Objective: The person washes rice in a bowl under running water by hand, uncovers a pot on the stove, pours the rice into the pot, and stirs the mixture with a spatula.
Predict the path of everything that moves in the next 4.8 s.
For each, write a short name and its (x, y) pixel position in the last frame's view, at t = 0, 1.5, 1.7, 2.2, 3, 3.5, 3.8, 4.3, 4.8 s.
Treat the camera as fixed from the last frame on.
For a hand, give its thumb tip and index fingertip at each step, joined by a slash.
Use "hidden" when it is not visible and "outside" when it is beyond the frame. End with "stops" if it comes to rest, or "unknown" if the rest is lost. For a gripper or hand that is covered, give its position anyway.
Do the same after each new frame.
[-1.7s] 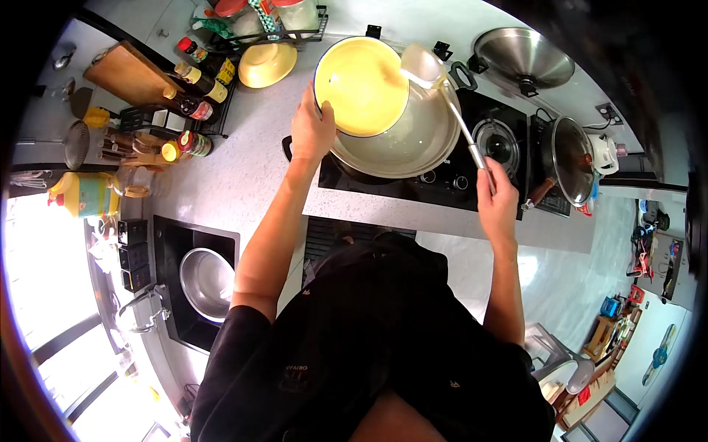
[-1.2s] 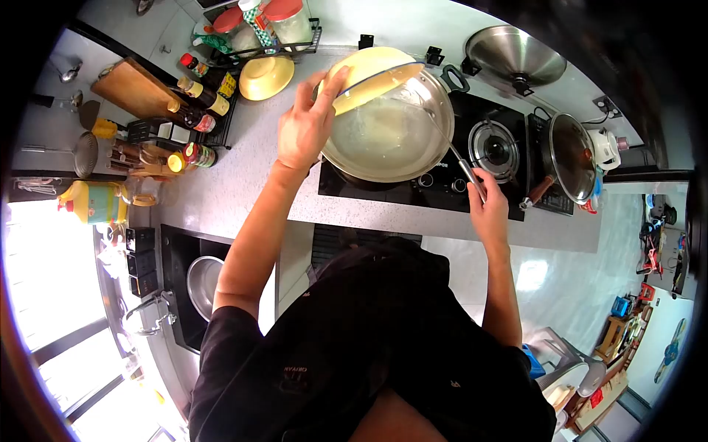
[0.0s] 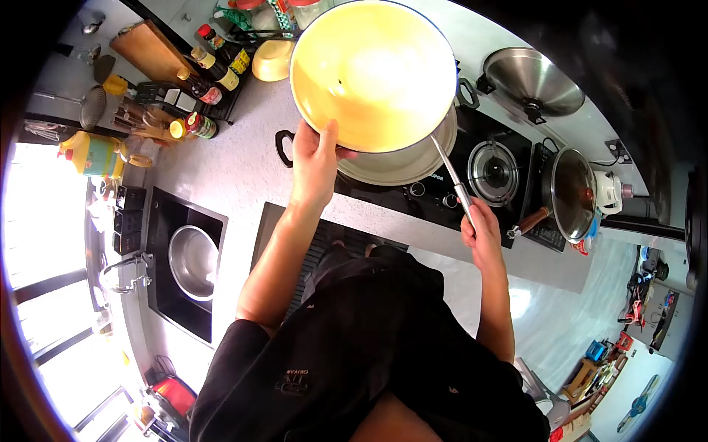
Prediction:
yellow enamel bowl with blue rim: (374, 76) (364, 66) (374, 58) (376, 51) (353, 46) (326, 43) (324, 39) (314, 39) (304, 45)
long-handled metal spatula: (444, 158) (414, 115) (410, 102) (411, 118) (419, 147) (409, 142) (414, 144) (444, 142) (435, 147)
left hand: (331, 120)/(333, 109) (334, 96)/(323, 60) (343, 87)/(332, 52) (341, 79)/(332, 43) (315, 75)/(307, 42) (296, 78)/(282, 51) (294, 75)/(279, 50) (286, 79)/(271, 56) (277, 86)/(270, 67)
right hand: (472, 206)/(459, 202) (432, 185)/(440, 161) (429, 169)/(438, 146) (435, 175)/(441, 152) (443, 197)/(448, 177) (429, 183)/(433, 167) (437, 192)/(443, 175) (457, 215)/(468, 196) (452, 219)/(461, 200)

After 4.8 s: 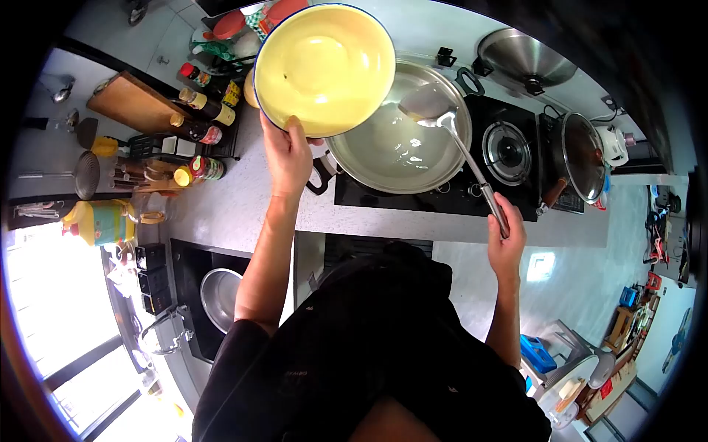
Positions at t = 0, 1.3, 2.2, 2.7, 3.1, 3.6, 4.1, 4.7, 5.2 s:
yellow enamel bowl with blue rim: (324, 71) (241, 184) (253, 182) stops
long-handled metal spatula: (464, 148) (438, 159) (447, 171) (447, 182) (457, 181) (465, 158) (450, 183) (437, 171) (429, 156)
left hand: (294, 116)/(280, 97) (237, 208)/(234, 202) (237, 218)/(228, 216) (389, 140)/(421, 123) (379, 138)/(401, 114) (355, 142)/(353, 142) (313, 184)/(323, 174) (297, 225)/(308, 228) (300, 223)/(310, 227)
right hand: (493, 215)/(499, 196) (470, 217)/(473, 197) (478, 231)/(482, 213) (482, 239)/(486, 220) (487, 242)/(492, 223) (495, 203)/(492, 191) (488, 221)/(488, 203) (467, 211)/(469, 192) (450, 183)/(456, 173)

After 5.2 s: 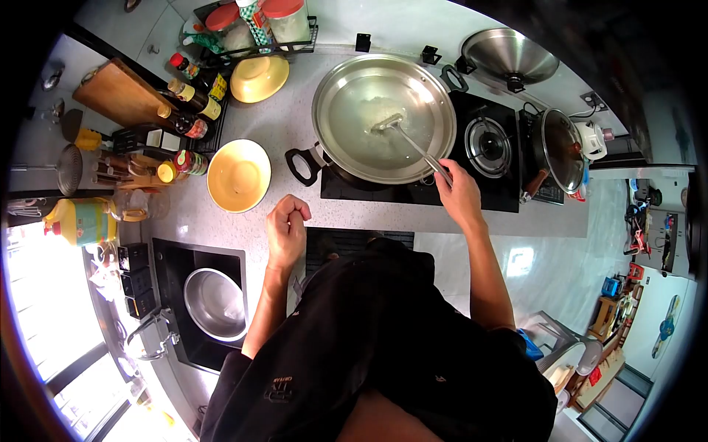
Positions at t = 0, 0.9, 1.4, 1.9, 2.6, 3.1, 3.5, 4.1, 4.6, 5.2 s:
long-handled metal spatula: (417, 147) (397, 108) (409, 119) (429, 141) (439, 173) (436, 185) (416, 172) (402, 144) (400, 123) (395, 117)
left hand: (292, 212)/(303, 216) (290, 218)/(301, 221) (288, 225)/(298, 228) (296, 225)/(305, 229) (298, 228)/(309, 231) (299, 229)/(308, 233) (293, 228)/(303, 231) (288, 220)/(297, 222) stops
right hand: (438, 173)/(443, 163) (423, 133)/(427, 122) (433, 139)/(436, 128) (453, 164)/(454, 154) (465, 201)/(468, 189) (464, 213)/(467, 202) (441, 198)/(444, 188) (428, 171)/(430, 162) (428, 149)/(430, 139) (424, 140)/(424, 128)

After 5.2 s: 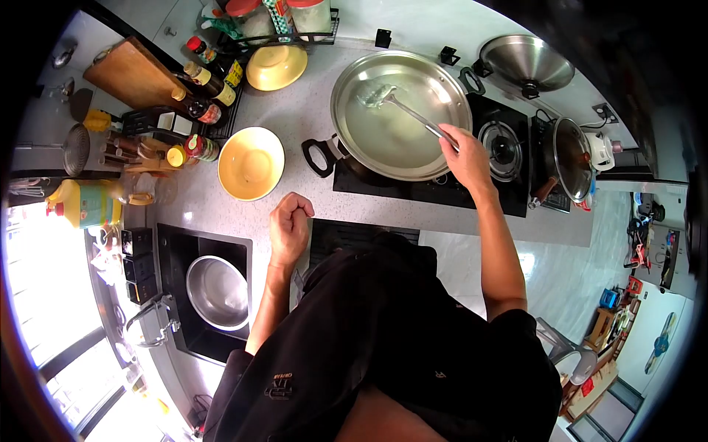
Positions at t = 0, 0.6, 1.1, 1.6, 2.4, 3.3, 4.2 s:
long-handled metal spatula: (415, 115) (434, 135) (450, 156) (461, 182) (445, 146) (432, 111) (459, 155)
left hand: (298, 211)/(307, 213) (305, 212)/(315, 215) (313, 214)/(323, 217) (342, 215)/(341, 218) (328, 219)/(337, 223) stops
right hand: (442, 139)/(443, 128) (462, 159)/(463, 149) (476, 187)/(479, 175) (483, 213)/(487, 201) (468, 172)/(470, 163) (455, 137)/(458, 126) (467, 167)/(469, 158)

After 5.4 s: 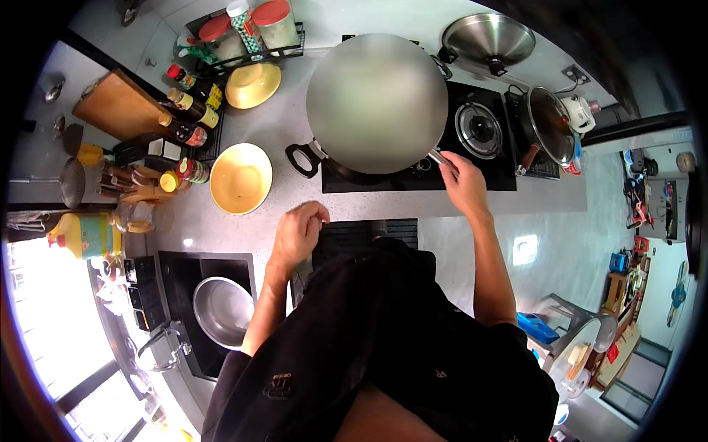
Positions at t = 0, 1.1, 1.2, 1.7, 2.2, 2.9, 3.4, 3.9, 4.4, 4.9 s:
long-handled metal spatula: (434, 154) (450, 134) (455, 133) (450, 137) (450, 143) (432, 142) (382, 99) (379, 104) (391, 116) (442, 139)
left hand: (311, 217)/(322, 217) (360, 118)/(362, 113) (359, 116)/(357, 115) (359, 118)/(355, 118) (349, 115)/(348, 109) (321, 194)/(328, 180) (308, 205)/(321, 193) (304, 203)/(319, 191) (307, 204)/(324, 193) (319, 213)/(326, 219)
right hand: (442, 165)/(445, 154) (490, 181)/(489, 165) (492, 175)/(484, 167) (487, 179)/(471, 178) (480, 185)/(476, 178) (464, 172)/(466, 164) (406, 120)/(408, 111) (404, 128)/(405, 117) (418, 139)/(417, 126) (474, 165)/(474, 153)

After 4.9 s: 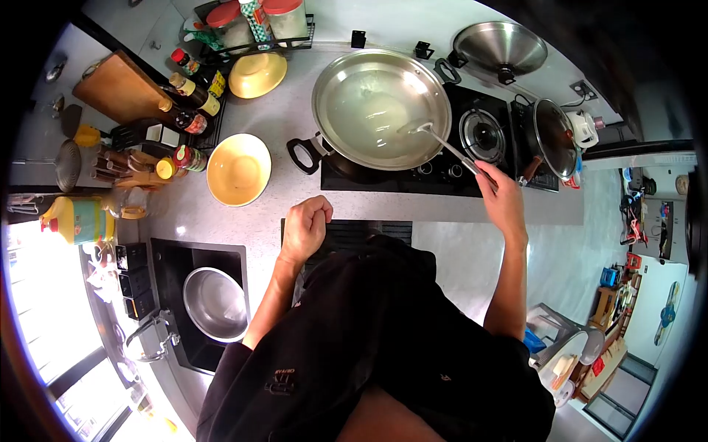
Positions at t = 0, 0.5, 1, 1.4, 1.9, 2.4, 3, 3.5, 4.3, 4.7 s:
long-handled metal spatula: (448, 146) (445, 158) (427, 143) (417, 126) (406, 113) (432, 118) (443, 143) (424, 123) (402, 98) (390, 107)
left hand: (318, 212)/(324, 218) (321, 212)/(327, 216) (317, 209)/(325, 213) (316, 205)/(324, 208) (311, 203)/(318, 206) (311, 205)/(319, 209) (320, 208)/(328, 212) (315, 204)/(324, 208) (312, 193)/(327, 188) (307, 203)/(324, 198)
right hand: (478, 175)/(479, 162) (472, 182)/(472, 170) (452, 168)/(453, 155) (442, 150)/(443, 140) (431, 136)/(432, 125) (457, 144)/(458, 133) (468, 167)/(469, 155) (448, 148)/(449, 136) (423, 121)/(423, 111) (410, 128)/(410, 119)

